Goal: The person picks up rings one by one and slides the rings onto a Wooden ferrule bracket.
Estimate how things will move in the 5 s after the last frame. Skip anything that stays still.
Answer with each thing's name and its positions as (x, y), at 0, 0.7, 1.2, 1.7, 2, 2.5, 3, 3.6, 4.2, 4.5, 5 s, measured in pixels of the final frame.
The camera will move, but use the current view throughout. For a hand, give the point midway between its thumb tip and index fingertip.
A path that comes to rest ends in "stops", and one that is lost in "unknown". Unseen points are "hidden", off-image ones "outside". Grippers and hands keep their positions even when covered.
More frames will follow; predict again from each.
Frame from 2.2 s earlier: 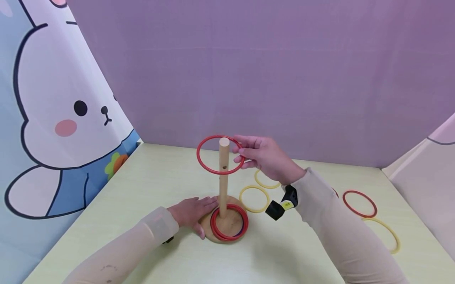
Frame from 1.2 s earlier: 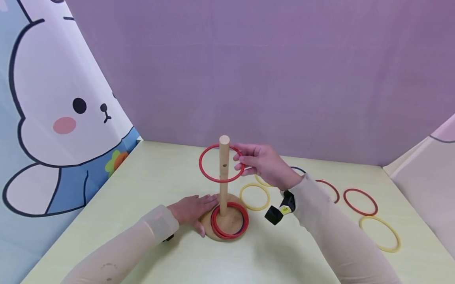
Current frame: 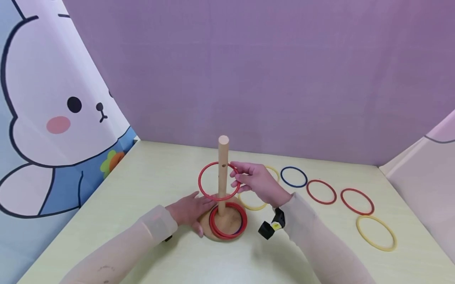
red plastic ring: (219, 181) (224, 190) (229, 195) (231, 198) (231, 201) (230, 206) (230, 208) (231, 212) (231, 215) stops
right hand: (230, 171) (234, 181) (239, 186) (240, 189) (240, 192) (239, 196) (238, 198) (238, 200) stops

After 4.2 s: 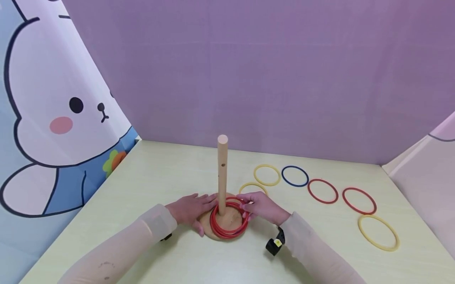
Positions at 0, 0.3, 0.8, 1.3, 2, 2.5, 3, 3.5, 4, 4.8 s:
right hand: (237, 203) (238, 201) (238, 202) (238, 204) (255, 195) (263, 192) stops

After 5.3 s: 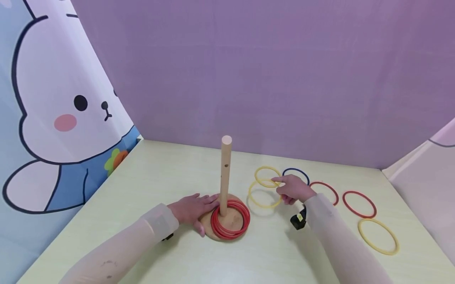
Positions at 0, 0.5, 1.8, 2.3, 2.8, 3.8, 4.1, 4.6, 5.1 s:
yellow plastic ring: (265, 194) (268, 183) (276, 168) (264, 158) (262, 147) (246, 136) (238, 140) (230, 151) (228, 158)
right hand: (273, 186) (277, 173) (274, 151) (273, 145) (275, 136) (262, 129) (254, 133) (245, 142) (241, 148)

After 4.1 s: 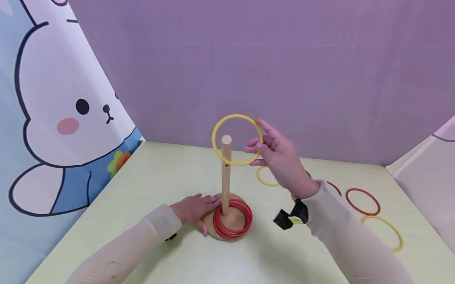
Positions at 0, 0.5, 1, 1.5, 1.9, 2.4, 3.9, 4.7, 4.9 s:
yellow plastic ring: (237, 140) (230, 151) (227, 158) (224, 162) (224, 170) (226, 180) (230, 201) (232, 213) (232, 214)
right hand: (254, 132) (245, 141) (241, 147) (239, 153) (238, 161) (238, 171) (240, 192) (241, 202) (241, 203)

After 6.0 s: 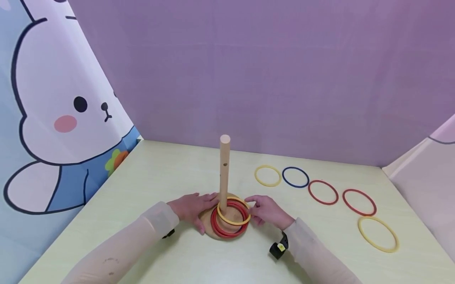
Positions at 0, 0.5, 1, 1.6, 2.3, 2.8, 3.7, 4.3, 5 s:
yellow plastic ring: (268, 175) (268, 175) (268, 175) (268, 175) (267, 175) (264, 187) (265, 200) stops
right hand: (244, 207) (251, 200) (259, 186) (262, 184) (264, 188) (267, 201) (272, 200) stops

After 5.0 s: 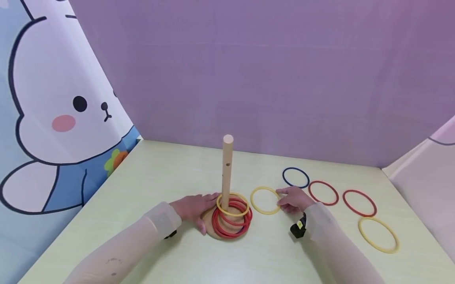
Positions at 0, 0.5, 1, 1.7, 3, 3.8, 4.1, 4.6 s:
yellow plastic ring: (266, 200) (265, 200) (265, 201) (267, 204) (265, 206) (268, 202) (268, 197) (270, 186)
right hand: (276, 198) (273, 198) (274, 199) (275, 201) (274, 202) (278, 197) (279, 191) (282, 179)

